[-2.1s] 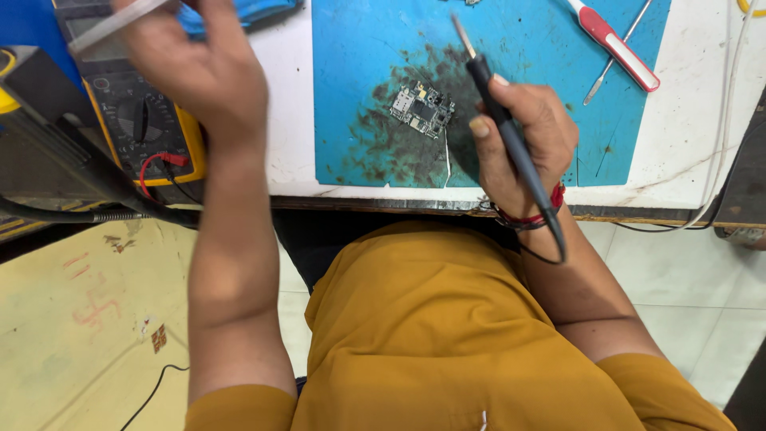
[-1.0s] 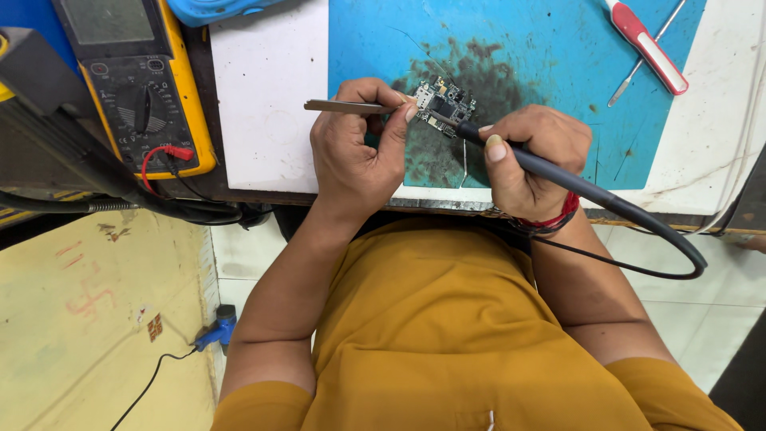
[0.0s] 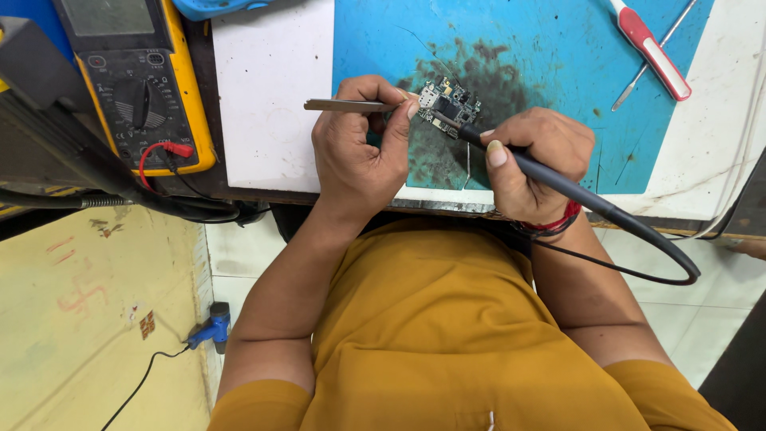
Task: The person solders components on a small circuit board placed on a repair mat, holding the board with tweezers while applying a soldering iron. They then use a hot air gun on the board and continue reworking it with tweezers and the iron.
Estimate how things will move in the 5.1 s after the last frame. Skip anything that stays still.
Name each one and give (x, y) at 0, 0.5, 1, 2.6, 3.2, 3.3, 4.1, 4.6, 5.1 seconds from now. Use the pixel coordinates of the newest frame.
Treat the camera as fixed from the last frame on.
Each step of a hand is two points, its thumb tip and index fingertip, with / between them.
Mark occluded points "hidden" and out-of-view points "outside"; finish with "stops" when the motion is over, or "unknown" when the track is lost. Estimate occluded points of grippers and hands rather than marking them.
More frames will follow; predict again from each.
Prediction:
black and grey soldering iron: (542, 172) (541, 135) (542, 178) (534, 178) stops
metal tweezers: (361, 107) (361, 111) (375, 139) (367, 128) stops
left hand: (414, 100)/(397, 99) (411, 105)/(395, 104) (417, 127)/(402, 128) (409, 110)/(395, 110) stops
right hand: (490, 137)/(502, 141) (512, 127)/(537, 95) (495, 146)/(502, 144) (481, 141)/(490, 141) stops

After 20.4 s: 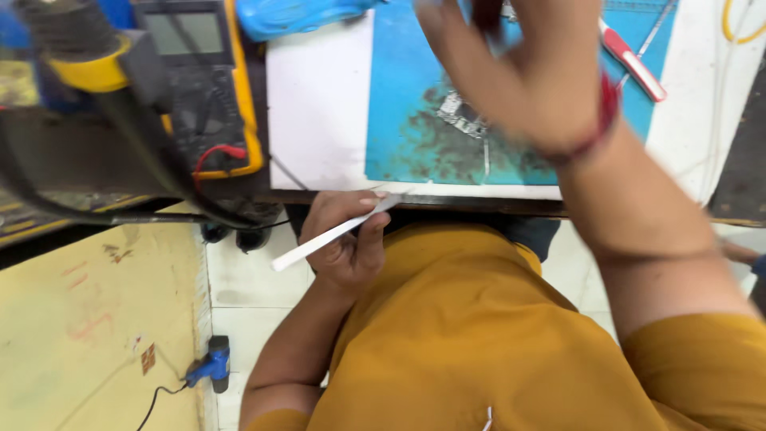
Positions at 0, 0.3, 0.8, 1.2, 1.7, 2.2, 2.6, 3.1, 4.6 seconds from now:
metal tweezers: (341, 229) (478, 221) (503, 228) (617, 155) (594, 154) (640, 145) (649, 142) (619, 131) (589, 130)
small circuit board: (464, 114) (464, 114) (464, 114) (464, 114) (464, 111) (457, 102) (452, 93) (469, 106) (471, 111)
left hand: (390, 213)/(373, 201) (504, 211)/(501, 182) (534, 229)/(533, 189) (479, 147)/(458, 94) (487, 132)/(453, 73) (476, 118)/(443, 75) (458, 102)/(441, 72) (488, 125)/(457, 80) (455, 131)/(440, 102)

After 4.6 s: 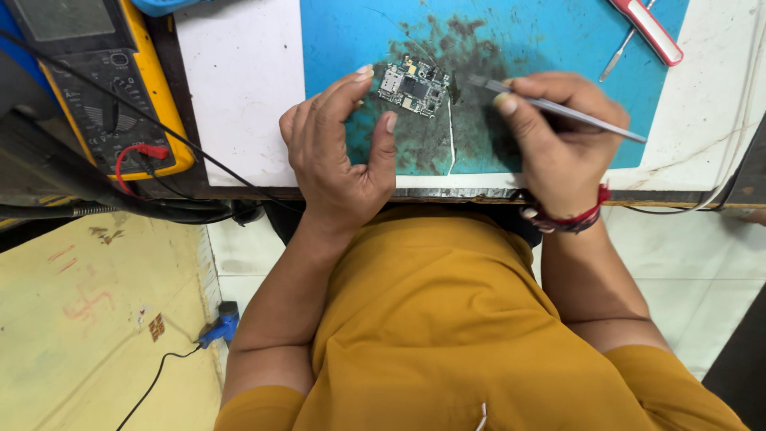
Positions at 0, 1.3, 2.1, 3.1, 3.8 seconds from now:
metal tweezers: (557, 109) (474, 193) (457, 159) (461, 179) (537, 154)
black hot air gun with yellow collar: (26, 146) outside (419, 172) (438, 188) (189, 266)
left hand: (393, 115)/(368, 83) (33, 173)/outside (422, 349)/(405, 335) (115, 239)/(43, 229) (141, 331)/(129, 254)
right hand: (505, 99)/(519, 92) (439, 176)/(436, 166) (415, 156)/(412, 146) (418, 175)/(423, 174) (505, 169)/(523, 96)

